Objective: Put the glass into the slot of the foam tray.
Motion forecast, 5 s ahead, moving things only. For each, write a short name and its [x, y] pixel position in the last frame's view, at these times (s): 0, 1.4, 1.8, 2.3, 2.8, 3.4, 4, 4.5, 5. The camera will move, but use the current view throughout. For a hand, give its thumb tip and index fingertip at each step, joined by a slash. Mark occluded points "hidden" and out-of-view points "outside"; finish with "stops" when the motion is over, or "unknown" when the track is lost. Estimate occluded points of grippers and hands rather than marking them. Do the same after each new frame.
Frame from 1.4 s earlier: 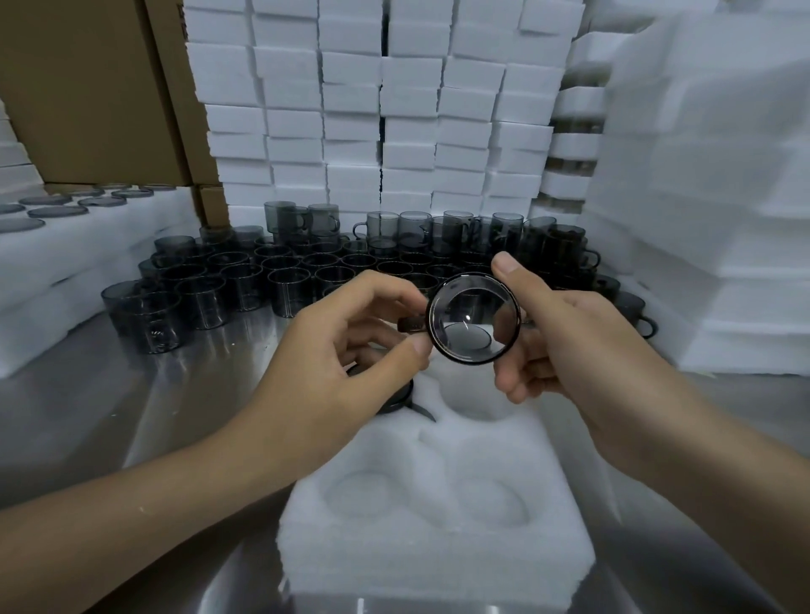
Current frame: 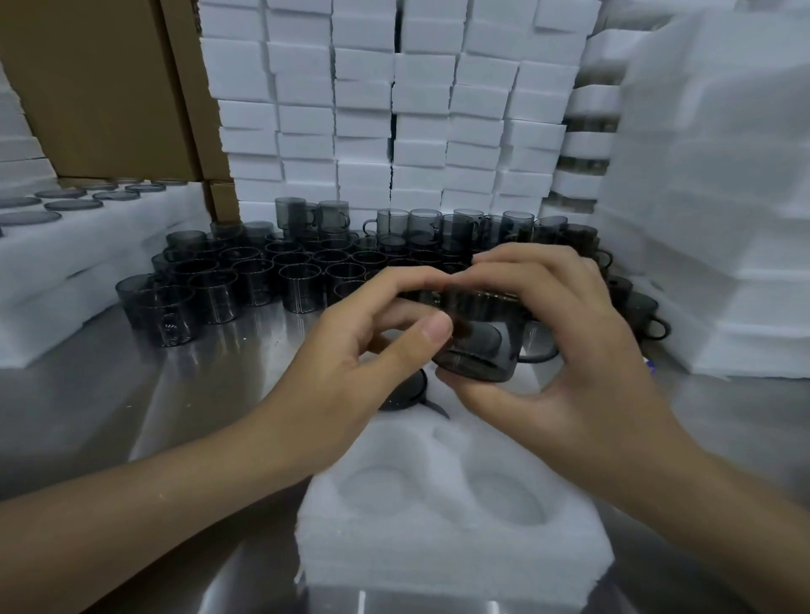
smoked glass mug: [481, 333] [471, 312] [484, 315] [485, 368] [491, 375] [487, 395] stops
smoked glass mug: [639, 318] [639, 318] [639, 318] [639, 318] [639, 318] [639, 318] [619, 311] [548, 269] [463, 308]
left hand: [437, 316]/[451, 277] [393, 301]/[434, 292] [409, 300]/[436, 300] [418, 325]/[449, 311] [385, 350]/[438, 320] [382, 356]/[427, 310] [385, 353]/[426, 315] [438, 350]/[438, 302] [461, 348]/[443, 266]
right hand: [451, 369]/[458, 286] [453, 352]/[501, 213] [458, 357]/[490, 237] [458, 361]/[439, 320] [459, 391]/[433, 350] [460, 442]/[418, 334] [585, 330]/[608, 280] [544, 276]/[543, 237] [474, 333]/[491, 255]

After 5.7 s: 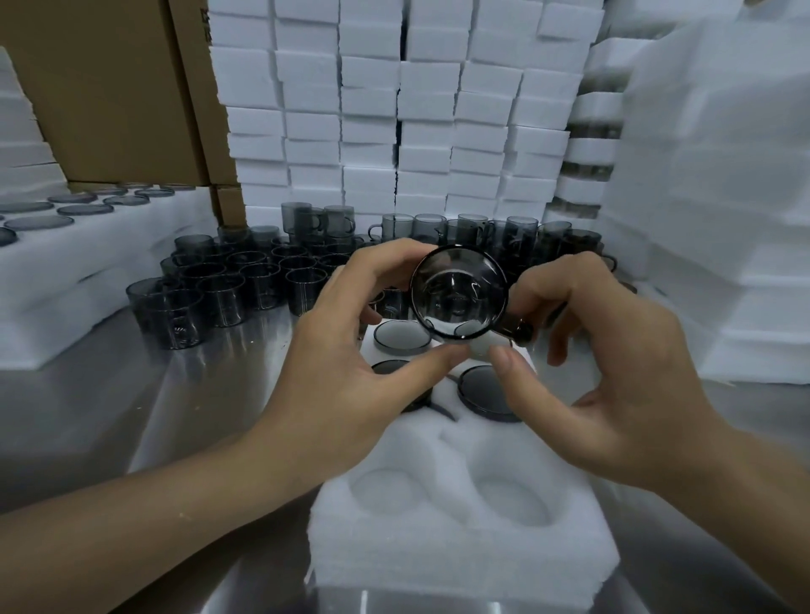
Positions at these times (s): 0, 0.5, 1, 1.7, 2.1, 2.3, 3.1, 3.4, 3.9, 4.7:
smoked glass mug: [459, 294] [457, 277] [470, 265] [457, 295] [454, 285] [455, 285] [496, 326] [488, 330] [477, 283] [430, 372]
left hand: [457, 344]/[427, 250] [405, 302]/[411, 251] [417, 319]/[429, 237] [447, 336]/[431, 243] [448, 326]/[421, 231] [441, 321]/[426, 240] [465, 356]/[462, 263] [472, 371]/[469, 287] [436, 316]/[459, 257] [375, 278]/[410, 269]
right hand: [501, 345]/[513, 318] [495, 310]/[510, 283] [496, 308]/[504, 311] [470, 341]/[510, 298] [468, 353]/[490, 273] [464, 354]/[485, 281] [471, 370]/[485, 267] [466, 380]/[481, 251] [478, 341]/[508, 249] [470, 360]/[459, 363]

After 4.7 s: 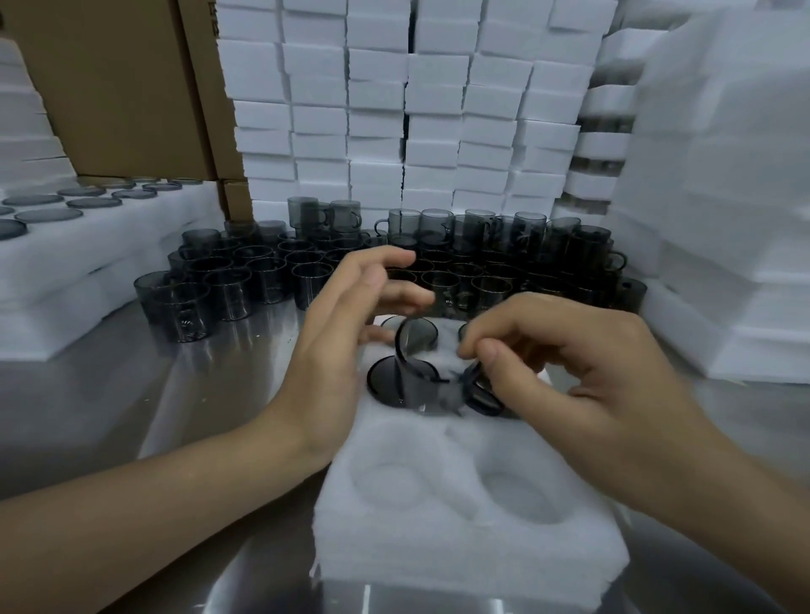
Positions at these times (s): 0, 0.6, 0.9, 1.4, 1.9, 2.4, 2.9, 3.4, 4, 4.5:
smoked glass mug: [437, 367] [412, 391] [399, 417] [393, 444] [394, 448] [394, 461] stops
smoked glass mug: [185, 311] [185, 311] [185, 311] [185, 311] [185, 311] [185, 311] [185, 311] [188, 313] [211, 311] [303, 284]
left hand: [382, 272]/[417, 262] [374, 279]/[415, 288] [378, 278]/[419, 287] [384, 277]/[423, 285] [399, 276]/[424, 270] [396, 288]/[425, 276] [359, 298]/[361, 286] [232, 306]/[228, 234] [234, 319]/[239, 274] [334, 305]/[327, 267]
right hand: [478, 356]/[466, 359] [439, 433]/[449, 413] [436, 450]/[445, 425] [423, 462]/[440, 451] [415, 485]/[374, 381] [413, 503]/[363, 404] [415, 469]/[376, 412] [415, 478]/[372, 405] [418, 479]/[372, 394] [421, 438]/[395, 380]

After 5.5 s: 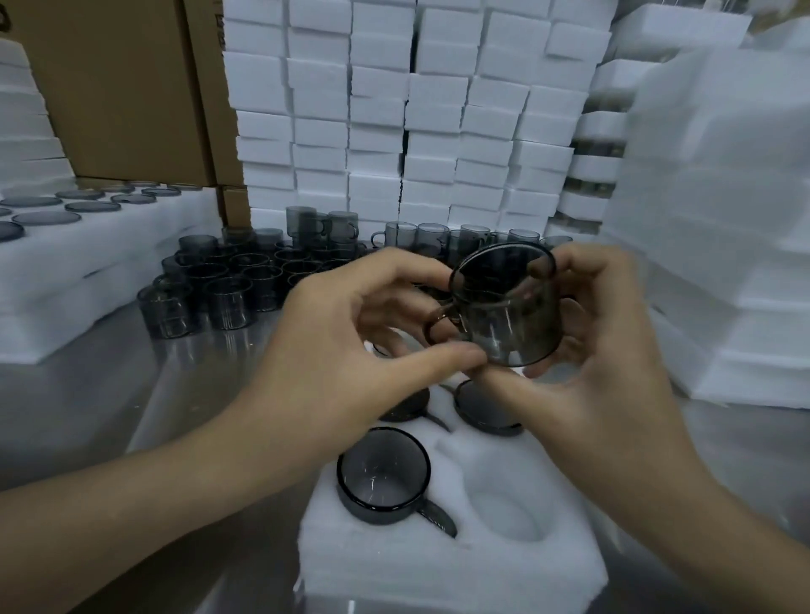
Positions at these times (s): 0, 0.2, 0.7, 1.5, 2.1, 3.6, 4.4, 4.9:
smoked glass mug: [505, 305] [509, 309] [479, 334] [500, 319] [484, 290] [481, 338] [500, 455] [508, 473]
left hand: [481, 366]/[458, 288] [440, 327]/[434, 298] [413, 303]/[425, 281] [436, 311]/[429, 283] [423, 315]/[423, 270] [455, 324]/[476, 298] [435, 327]/[462, 319] [440, 327]/[468, 341]
right hand: [459, 359]/[534, 271] [464, 355]/[501, 257] [458, 381]/[481, 281] [562, 261]/[485, 298] [483, 340]/[497, 276] [448, 381]/[479, 255] [464, 499]/[436, 407] [470, 465]/[431, 417]

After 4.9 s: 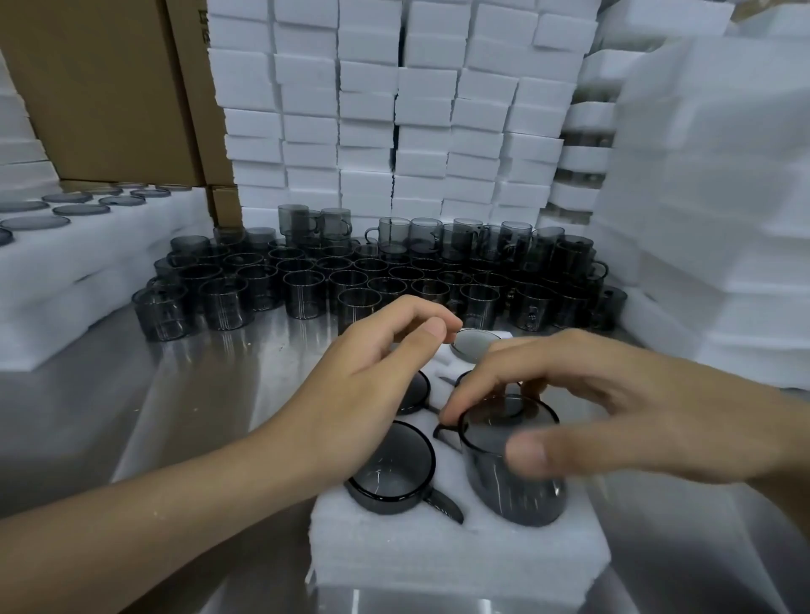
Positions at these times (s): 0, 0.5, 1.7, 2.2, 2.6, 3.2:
smoked glass mug: [513, 458] [514, 457] [517, 467] [517, 472] stops
left hand: [439, 319]/[467, 333] [437, 323]/[472, 341] [456, 418]/[508, 371] [465, 432]/[514, 379] [463, 438]/[521, 376] [393, 372]/[394, 311]
right hand: [474, 453]/[434, 408] [534, 459]/[465, 403] [541, 529]/[469, 423] [530, 542]/[458, 438] [522, 544]/[457, 419] [528, 392]/[598, 400]

